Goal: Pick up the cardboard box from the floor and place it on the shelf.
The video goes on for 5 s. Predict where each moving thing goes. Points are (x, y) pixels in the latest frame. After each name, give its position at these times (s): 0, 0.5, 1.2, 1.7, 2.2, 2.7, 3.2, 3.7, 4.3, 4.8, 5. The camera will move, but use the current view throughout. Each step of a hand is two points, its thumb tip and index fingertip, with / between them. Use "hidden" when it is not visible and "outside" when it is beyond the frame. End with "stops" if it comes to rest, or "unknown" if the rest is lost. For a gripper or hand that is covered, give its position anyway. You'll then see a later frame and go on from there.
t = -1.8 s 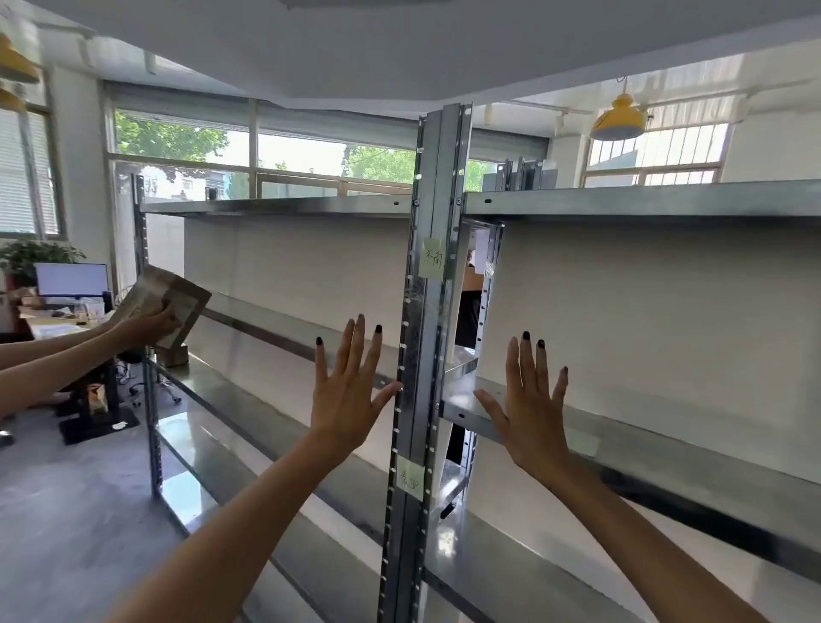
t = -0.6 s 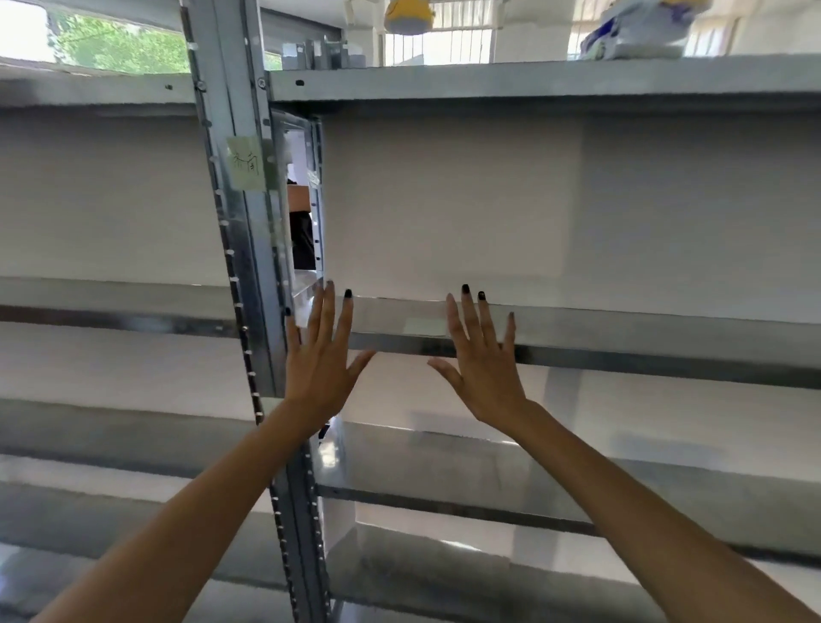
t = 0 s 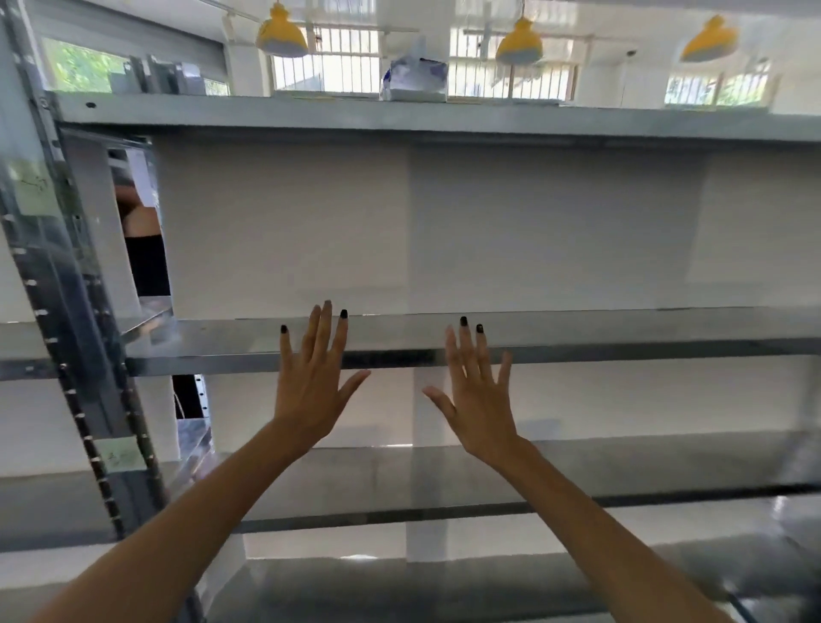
left hand: (368, 367)/(339, 312) (584, 397)/(547, 336) (778, 448)/(737, 381) outside outside outside outside outside outside outside outside
right hand: (423, 385)/(451, 330) (622, 412)/(648, 357) (802, 478)/outside outside outside outside outside outside outside outside outside

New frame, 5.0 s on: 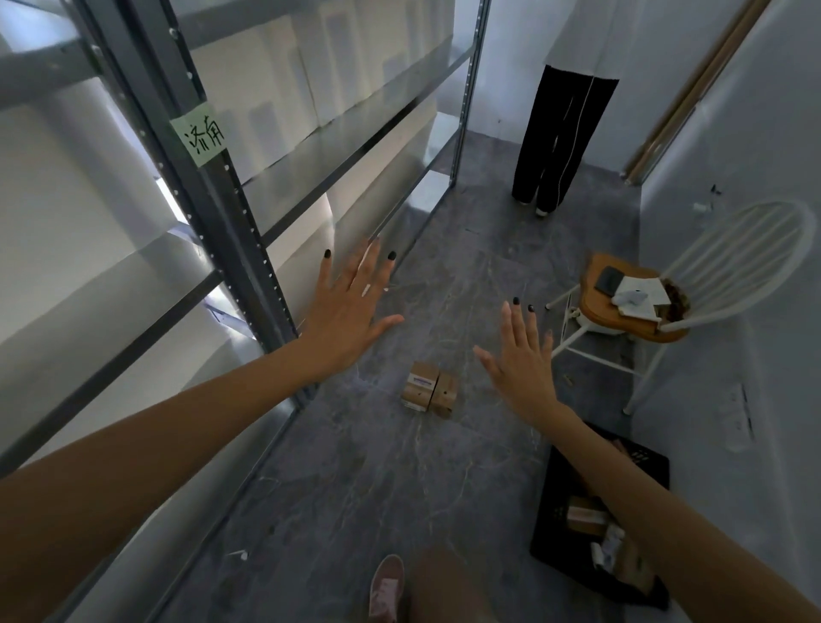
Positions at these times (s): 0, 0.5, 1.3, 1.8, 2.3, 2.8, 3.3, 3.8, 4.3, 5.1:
cardboard box with white tape and green note: (419, 387) (419, 387) (419, 387) (419, 387) (419, 387) (423, 384) (433, 326) (443, 177) (449, 35) (326, 80)
left hand: (401, 314)/(385, 251) (441, 284)/(420, 236) (423, 298)/(408, 277) (412, 311)/(399, 296) (405, 348)/(396, 337) (413, 384)/(411, 381) (415, 326)/(419, 326) (410, 172)/(420, 174) (397, 18)/(407, 17) (282, 66)/(281, 46)
right hand: (478, 347)/(508, 306) (481, 301)/(512, 265) (461, 324)/(476, 309) (461, 346)/(468, 343) (435, 374)/(431, 374) (431, 386)/(429, 386) (447, 325)/(442, 316) (472, 179)/(464, 158) (484, 58)/(486, 2) (382, 99)/(368, 44)

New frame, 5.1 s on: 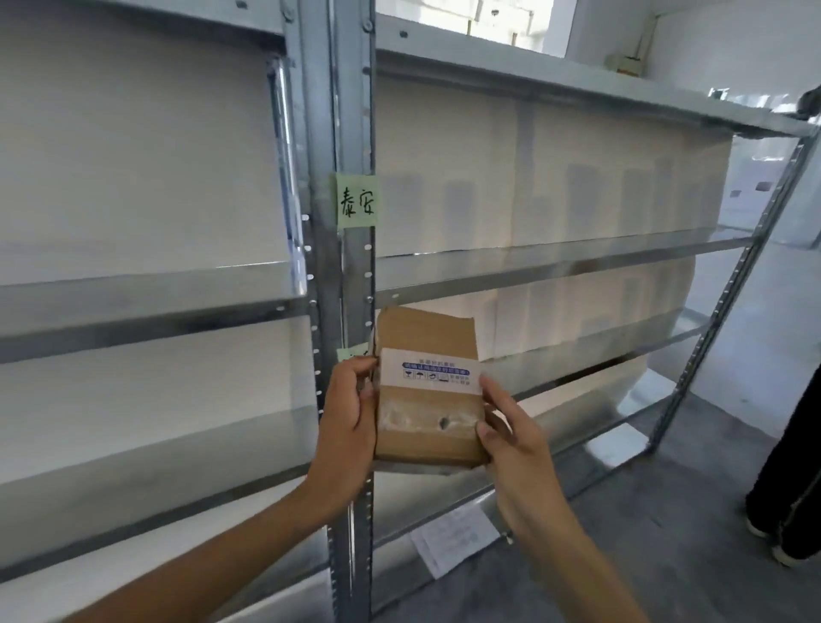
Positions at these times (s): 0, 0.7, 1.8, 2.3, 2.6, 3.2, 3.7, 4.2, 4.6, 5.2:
cardboard box with white tape and green note: (428, 388) outside outside outside outside outside outside outside hidden hidden
left hand: (374, 381)/(384, 363) outside outside outside outside outside outside outside unknown
right hand: (477, 425)/(478, 375) (81, 493)/(86, 425) outside outside outside outside outside outside outside outside

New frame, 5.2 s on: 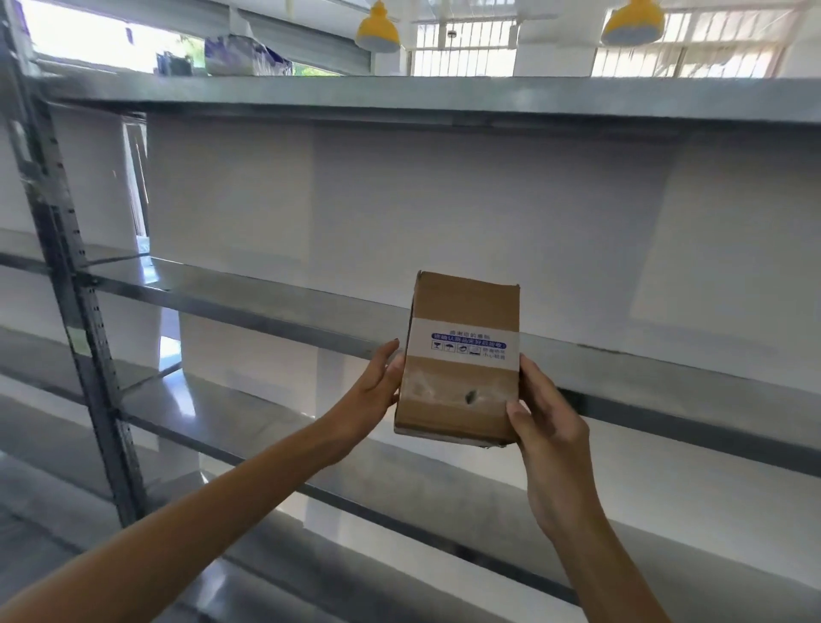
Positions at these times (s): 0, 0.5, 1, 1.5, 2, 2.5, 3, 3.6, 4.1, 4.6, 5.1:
cardboard box with white tape and green note: (460, 358) (448, 318) (425, 312) (454, 306) (447, 303) (460, 300) (473, 291) (474, 292) (470, 299) (443, 299) (397, 304)
left hand: (402, 352)/(413, 333) (396, 313)/(416, 309) (390, 313)/(399, 300) (428, 315)/(416, 286) (421, 319)/(445, 315) (443, 323)/(431, 295) (429, 309)/(440, 298) (411, 300)/(426, 287) (404, 320)/(408, 276) (384, 313)/(397, 283) (344, 312)/(363, 295)
right hand: (509, 396)/(518, 349) (487, 355)/(498, 311) (398, 336)/(470, 305) (419, 338)/(516, 302) (441, 338)/(495, 301) (456, 332)/(482, 293) (456, 341)/(496, 298) (471, 346)/(520, 310) (485, 359)/(510, 316) (457, 355)/(482, 314) (413, 355)/(435, 314)

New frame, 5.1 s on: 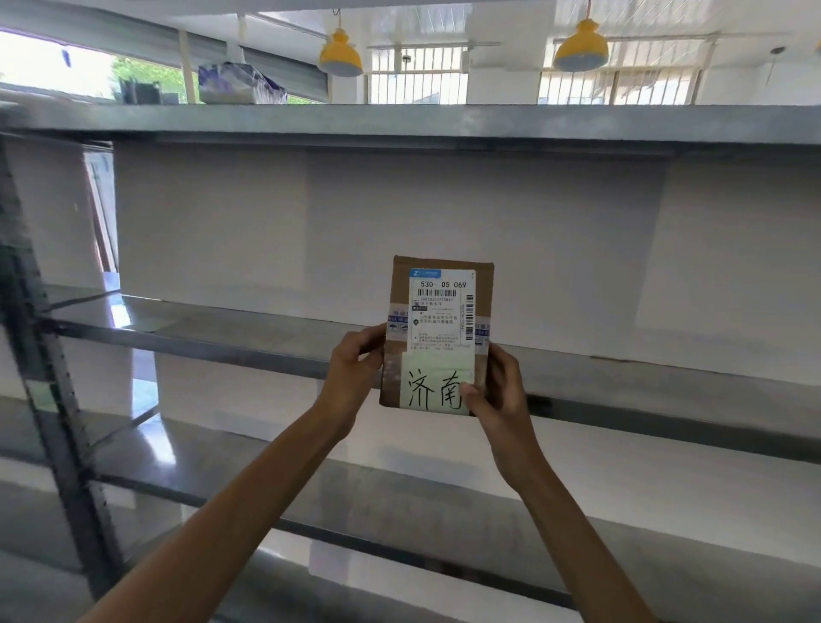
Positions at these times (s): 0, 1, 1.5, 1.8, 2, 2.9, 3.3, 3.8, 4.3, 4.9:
cardboard box with white tape and green note: (437, 335) (162, 342) (33, 342) (11, 340) (14, 319) (42, 276) (18, 274) (15, 270) (16, 289) outside
left hand: (382, 348)/(397, 329) (86, 374)/(112, 347) outside outside outside outside/(3, 277) outside outside outside outside
right hand: (461, 388)/(480, 343) (188, 387)/(202, 339) (55, 385)/(84, 339) (35, 379)/(62, 336) (38, 354)/(62, 315) (57, 305)/(77, 276) (32, 305)/(43, 274) (27, 305)/(50, 272) (23, 327)/(37, 289) outside/(22, 300)

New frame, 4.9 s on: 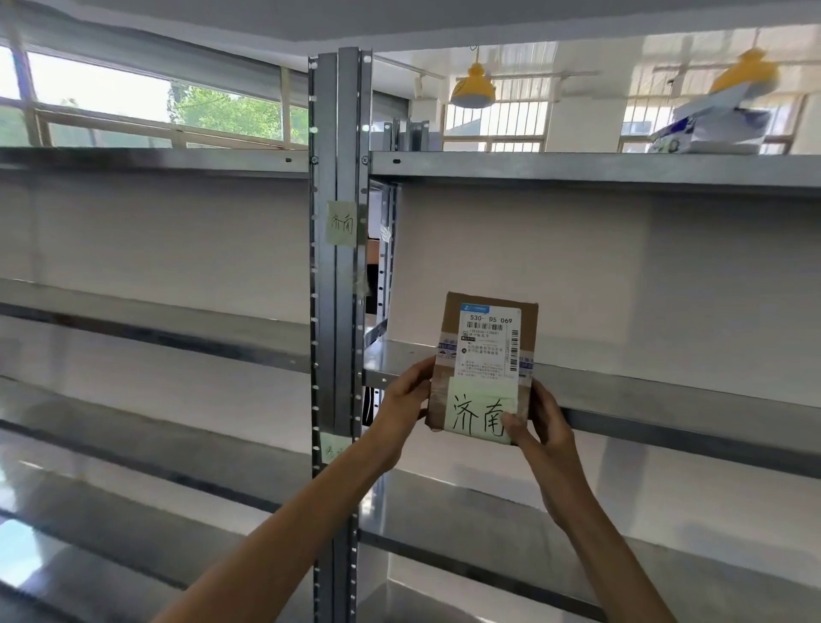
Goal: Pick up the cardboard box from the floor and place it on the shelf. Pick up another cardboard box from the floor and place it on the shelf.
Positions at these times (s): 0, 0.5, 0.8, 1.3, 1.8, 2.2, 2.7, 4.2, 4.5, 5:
cardboard box with white tape and green note: (484, 367) (450, 354) (434, 344) (412, 343) (415, 336) (414, 333) (399, 333) (426, 346) (426, 346) hidden
left hand: (427, 380)/(444, 358) (395, 365)/(411, 350) (387, 344)/(403, 336) (371, 330)/(383, 336) (376, 326)/(388, 335) (388, 320)/(391, 299) (380, 345)/(385, 321) (561, 544)/(552, 482) (693, 582)/(681, 510) outside
right hand: (500, 415)/(521, 374) (472, 380)/(481, 357) (456, 351)/(459, 339) (438, 324)/(428, 328) (415, 347)/(437, 321) (416, 352)/(438, 329) (427, 358)/(439, 341) (631, 566)/(622, 529) outside/(790, 596) outside

